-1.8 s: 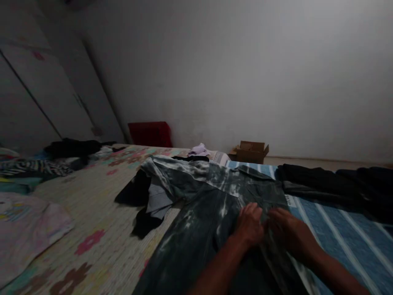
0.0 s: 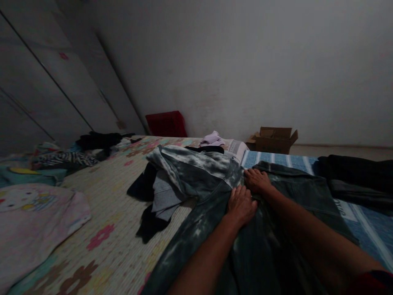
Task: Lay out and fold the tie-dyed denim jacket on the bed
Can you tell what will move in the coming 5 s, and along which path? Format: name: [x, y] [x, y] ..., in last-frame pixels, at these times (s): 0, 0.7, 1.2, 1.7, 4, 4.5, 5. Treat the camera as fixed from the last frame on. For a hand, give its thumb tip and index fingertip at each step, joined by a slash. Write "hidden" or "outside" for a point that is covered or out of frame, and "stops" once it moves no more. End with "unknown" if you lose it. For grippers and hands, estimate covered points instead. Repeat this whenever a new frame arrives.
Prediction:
tie-dyed denim jacket: [243, 205] [244, 207] [242, 209] [241, 210] [253, 219] [269, 222] [277, 229]
left hand: [256, 201]/[250, 193] [228, 194]/[229, 194] [184, 186]/[181, 191] [181, 178]/[177, 178] [225, 253]/[226, 263] [265, 283]/[267, 281] outside
right hand: [246, 178]/[244, 174] [241, 179]/[242, 172] [241, 180]/[243, 173] [241, 180]/[243, 175] [256, 162]/[259, 162] unknown

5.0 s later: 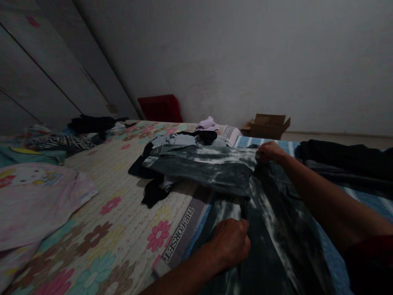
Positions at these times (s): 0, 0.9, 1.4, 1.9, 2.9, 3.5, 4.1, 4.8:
tie-dyed denim jacket: [253, 195] [256, 217] [255, 227] [256, 235] [254, 232] [254, 228] [256, 223] [255, 224]
left hand: [245, 239]/[245, 237] [230, 256]/[238, 257] outside/[231, 280] outside outside outside outside outside

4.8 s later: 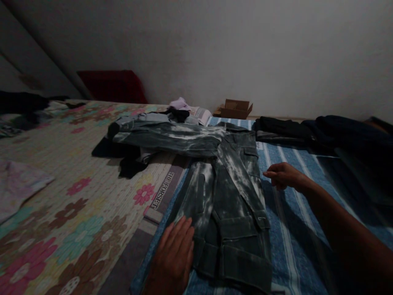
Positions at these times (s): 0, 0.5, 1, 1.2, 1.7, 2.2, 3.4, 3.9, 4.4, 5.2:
tie-dyed denim jacket: [218, 172] [220, 170] [222, 169] [221, 169] [219, 174] [217, 174] [218, 175] [217, 175] [217, 168] [217, 159]
left hand: [189, 245]/[197, 231] [186, 244]/[196, 230] [186, 244]/[197, 228] [187, 244]/[196, 228] [187, 247]/[198, 232] [186, 268]/[200, 242] [188, 265]/[202, 243] [187, 270]/[201, 243] [176, 222]/[187, 219] [206, 162]/[210, 163]
right hand: [262, 174]/[269, 179] [258, 216]/[269, 224] [249, 219]/[250, 226] [250, 220]/[251, 228] [254, 228]/[256, 232] [261, 236]/[264, 233] [251, 208]/[244, 204] [182, 240]/[176, 219] [180, 236]/[170, 216] [216, 171]/[214, 177]

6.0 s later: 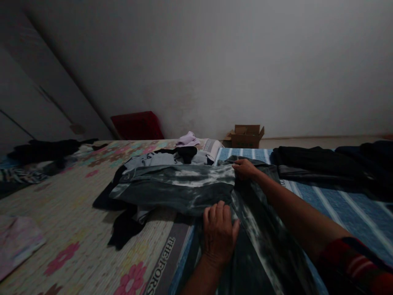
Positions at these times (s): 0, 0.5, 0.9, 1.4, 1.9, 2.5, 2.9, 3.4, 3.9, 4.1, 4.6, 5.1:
tie-dyed denim jacket: [232, 209] [233, 208] [234, 208] [235, 209] [234, 214] [234, 217] [231, 219] [231, 219] [227, 220] stops
left hand: [233, 218]/[230, 208] [227, 216]/[229, 216] [228, 219]/[231, 212] [230, 220]/[232, 210] [233, 222]/[232, 210] [235, 227]/[233, 216] [227, 225]/[227, 221] [225, 227]/[226, 225] [197, 217]/[196, 223] [194, 210]/[193, 216] [197, 213]/[200, 211] [204, 214]/[201, 202]
right hand: [233, 166]/[233, 164] [234, 163]/[234, 163] [235, 167]/[235, 166] [235, 167]/[235, 167] [219, 195]/[221, 181] [216, 200]/[218, 184] [215, 209]/[219, 186] [212, 209]/[216, 189] [209, 215]/[214, 189] [209, 216]/[214, 189] [208, 219]/[213, 190] [207, 219]/[213, 189]

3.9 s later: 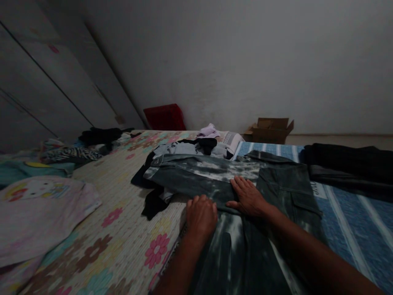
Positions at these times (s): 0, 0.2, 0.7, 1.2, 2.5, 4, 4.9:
left hand: [214, 204]/[212, 209] [211, 197]/[209, 202] [213, 200]/[216, 199] [219, 202]/[217, 191] [252, 195]/[235, 175] unknown
right hand: [225, 204]/[231, 181] [225, 205]/[230, 180] [223, 208]/[230, 181] [222, 207]/[230, 180] [235, 176]/[239, 173] [240, 173]/[242, 165] [237, 180]/[242, 168]

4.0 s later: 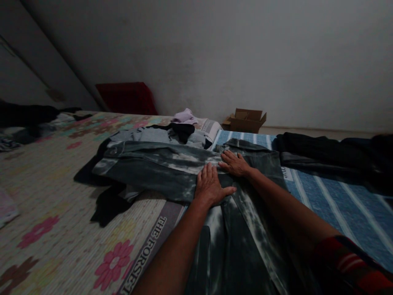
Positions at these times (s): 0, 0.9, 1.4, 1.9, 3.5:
right hand: [219, 164]/[220, 156] [216, 171]/[221, 158] [219, 169]/[222, 157] [224, 159]/[229, 148] unknown

